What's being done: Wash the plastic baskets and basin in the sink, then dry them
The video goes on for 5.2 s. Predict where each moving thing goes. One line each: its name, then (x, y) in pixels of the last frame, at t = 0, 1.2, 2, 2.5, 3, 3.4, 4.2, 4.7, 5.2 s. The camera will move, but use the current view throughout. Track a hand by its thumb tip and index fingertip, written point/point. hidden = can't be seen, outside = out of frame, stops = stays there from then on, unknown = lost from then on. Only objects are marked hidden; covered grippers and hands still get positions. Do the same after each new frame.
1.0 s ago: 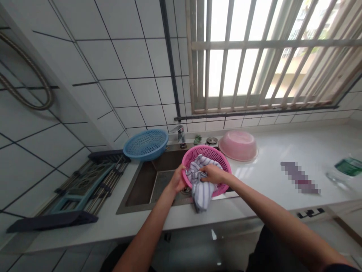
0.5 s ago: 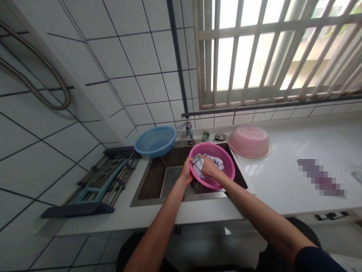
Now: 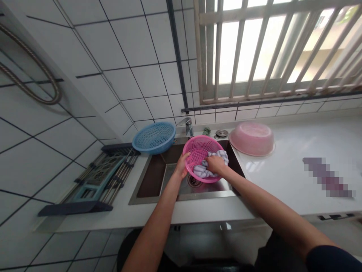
pink plastic basket: (204, 159) (209, 154) (260, 113) (252, 136) stops
white and grey striped towel: (213, 164) (246, 167) (255, 147) (228, 136) (197, 169) (201, 167) (207, 158) (212, 161) (217, 164)
light blue plastic basket: (154, 137) (154, 137) (154, 137) (154, 137) (154, 137) (154, 137) (154, 137) (133, 110) (183, 155)
left hand: (191, 153)/(191, 151) (189, 154)/(193, 148) (191, 152)/(198, 151) (192, 154)/(199, 151) (200, 159)/(198, 149) (196, 155)/(197, 148) (157, 149)/(154, 148) (145, 139)/(149, 133) (182, 185)/(191, 182)
right hand: (208, 165)/(207, 163) (245, 150)/(242, 151) (257, 136)/(258, 134) (235, 119)/(236, 110) (198, 163)/(196, 152) (202, 162)/(200, 156) (209, 154)/(210, 149) unknown

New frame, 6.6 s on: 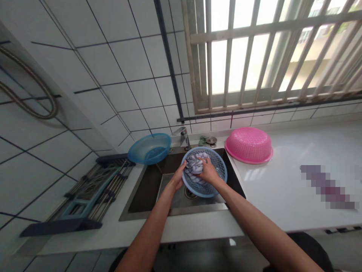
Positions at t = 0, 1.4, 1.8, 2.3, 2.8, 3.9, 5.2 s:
white and grey striped towel: (196, 167) (191, 171) (193, 179) (195, 184) (198, 164) (199, 163) (201, 162)
light blue plastic basket: (204, 172) (205, 170) (196, 169) (201, 175) (199, 172) (200, 171) (203, 174)
left hand: (188, 161)/(193, 160) (183, 160)/(193, 161) (178, 159)/(185, 159) (185, 161)/(191, 161) (182, 161)/(186, 160) (180, 160)/(188, 160) (192, 170)/(190, 164)
right hand: (195, 175)/(198, 158) (191, 177)/(186, 166) (201, 183)/(190, 185) (193, 184)/(187, 179) (207, 163)/(205, 156) (202, 156)/(201, 157) (200, 159)/(199, 157)

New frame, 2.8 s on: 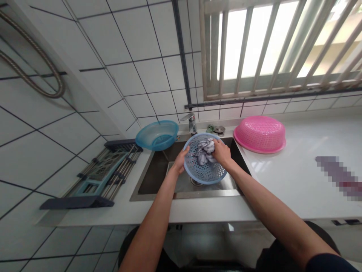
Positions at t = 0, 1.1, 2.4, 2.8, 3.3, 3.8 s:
white and grey striped towel: (205, 151) (206, 150) (208, 149) (206, 150) (202, 151) (200, 156)
light blue plastic basket: (206, 159) (207, 157) (210, 161) (214, 155) (215, 156) (212, 154)
left hand: (189, 147)/(193, 146) (187, 146)/(195, 147) (199, 156)/(197, 150) (196, 149)/(201, 152) (191, 144)/(201, 145) (189, 144)/(197, 144)
right hand: (214, 150)/(212, 143) (210, 142)/(208, 144) (207, 146)/(206, 144) unknown

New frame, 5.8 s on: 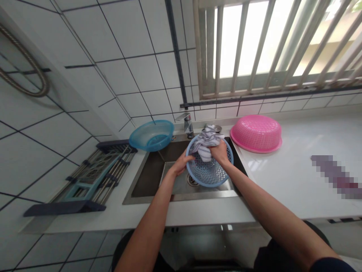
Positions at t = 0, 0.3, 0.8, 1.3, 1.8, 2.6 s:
white and grey striped towel: (206, 143) (195, 156) (199, 155) (197, 157) (189, 163) (199, 155)
left hand: (196, 159)/(197, 147) (196, 163)/(198, 152) (193, 163)/(196, 149) (185, 144)/(201, 149) (189, 149)/(196, 154) (192, 148)/(199, 152)
right hand: (208, 142)/(207, 139) (197, 159)/(190, 152) (202, 154)/(197, 149) (200, 156)/(194, 150) (196, 171)/(181, 168) (200, 153)/(198, 150)

